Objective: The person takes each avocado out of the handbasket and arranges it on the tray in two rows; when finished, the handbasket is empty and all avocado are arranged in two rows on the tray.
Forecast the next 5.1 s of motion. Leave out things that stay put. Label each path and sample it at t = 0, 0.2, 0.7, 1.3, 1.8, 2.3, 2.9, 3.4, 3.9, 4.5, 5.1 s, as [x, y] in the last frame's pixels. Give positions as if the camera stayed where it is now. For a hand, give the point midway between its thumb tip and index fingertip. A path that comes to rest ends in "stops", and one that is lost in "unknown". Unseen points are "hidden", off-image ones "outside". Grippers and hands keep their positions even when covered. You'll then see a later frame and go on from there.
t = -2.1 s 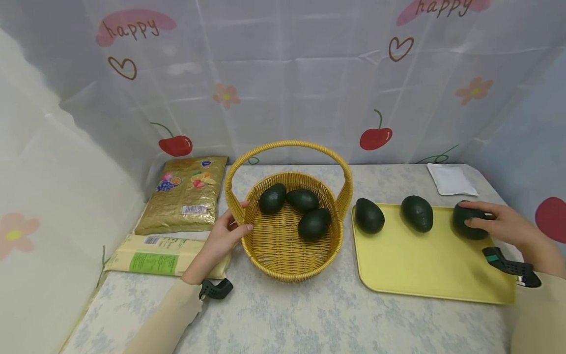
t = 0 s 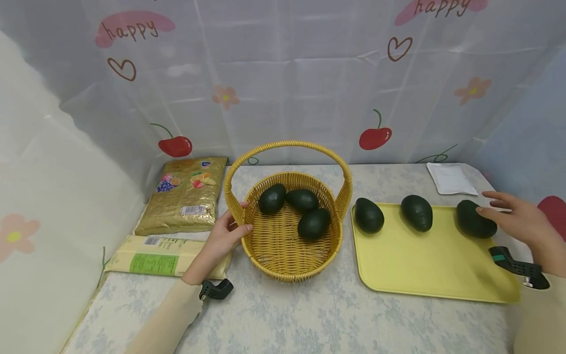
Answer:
dark green avocado: [314, 224] [314, 224] [314, 224] [314, 224] [314, 224] [312, 228] [310, 231] [305, 233] [303, 238] stops
right hand: [484, 197] [491, 197] [481, 195] [424, 205] [345, 230] [313, 232] [312, 233] [298, 235] [297, 241] stops

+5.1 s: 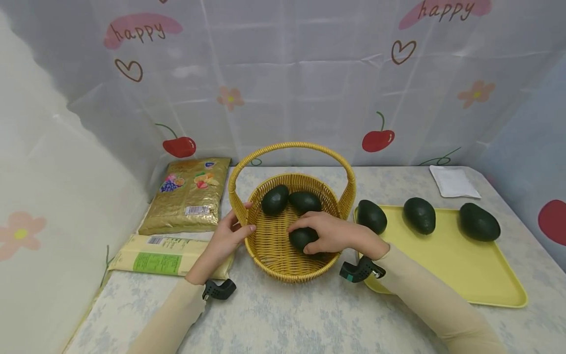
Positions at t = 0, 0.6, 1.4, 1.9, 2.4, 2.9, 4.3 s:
dark green avocado: [306, 240] [319, 231] [367, 237] [380, 250] [376, 264] [376, 262] [374, 269]
right hand: [298, 241] [315, 229] [364, 231] [377, 244] [374, 253] [377, 249] [384, 244]

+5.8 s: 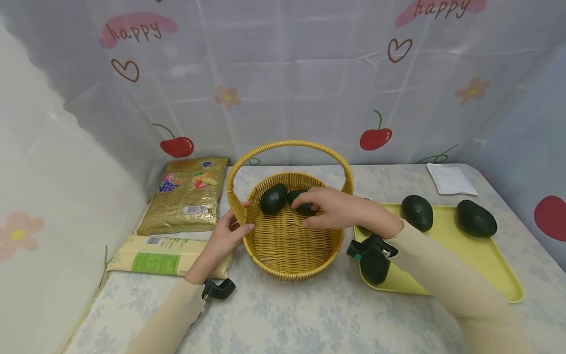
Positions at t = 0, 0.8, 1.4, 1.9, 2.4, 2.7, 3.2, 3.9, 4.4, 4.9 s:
dark green avocado: [302, 203] [297, 200] [300, 205] [300, 205] [301, 207] [303, 211] [311, 219] [351, 231] [393, 234] [419, 246]
right hand: [301, 218] [289, 206] [293, 209] [294, 209] [295, 210] [295, 213] [303, 223] [346, 235] [386, 233] [414, 245]

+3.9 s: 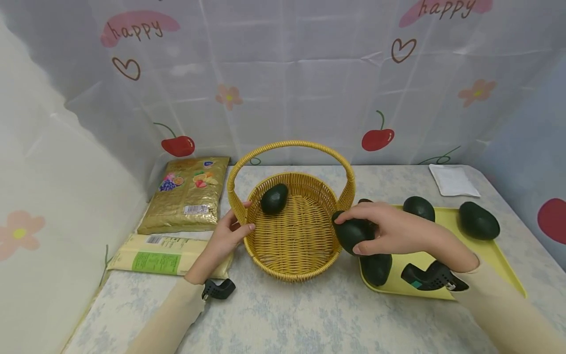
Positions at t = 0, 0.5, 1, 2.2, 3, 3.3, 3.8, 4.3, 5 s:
dark green avocado: [353, 233] [394, 236] [421, 248] [440, 268] [442, 270] [439, 270] [447, 271] stops
right hand: [348, 237] [388, 235] [416, 247] [432, 255] [434, 259] [430, 256] [437, 259] stops

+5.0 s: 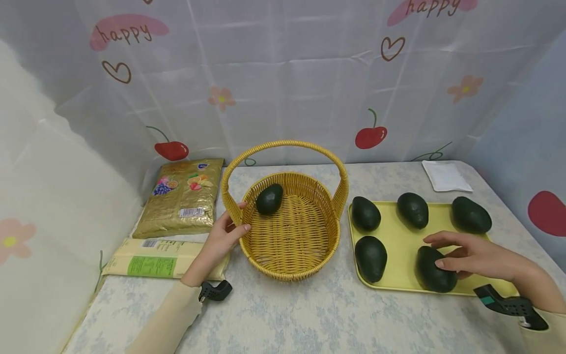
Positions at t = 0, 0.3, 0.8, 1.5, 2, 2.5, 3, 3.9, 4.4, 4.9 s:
dark green avocado: [270, 199] [270, 199] [270, 199] [270, 199] [270, 199] [268, 201] [268, 202] [268, 215] [269, 217] [276, 215]
right hand: [434, 254] [434, 250] [409, 236] [300, 225] [269, 211] [269, 200] [267, 198] [259, 213] [261, 217] [268, 217]

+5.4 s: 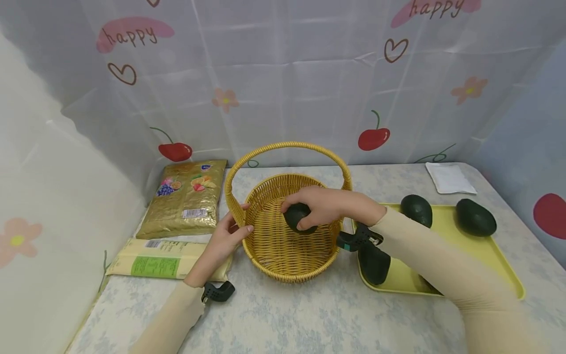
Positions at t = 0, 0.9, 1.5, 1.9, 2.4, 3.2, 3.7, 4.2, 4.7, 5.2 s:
dark green avocado: [300, 217] [368, 229] [442, 238] [477, 254] [499, 269] [508, 274] [509, 274] [504, 275] [509, 275] [509, 275]
right hand: [291, 221] [364, 231] [438, 233] [467, 249] [489, 261] [501, 260] [498, 258] [493, 257] [499, 260] [501, 256]

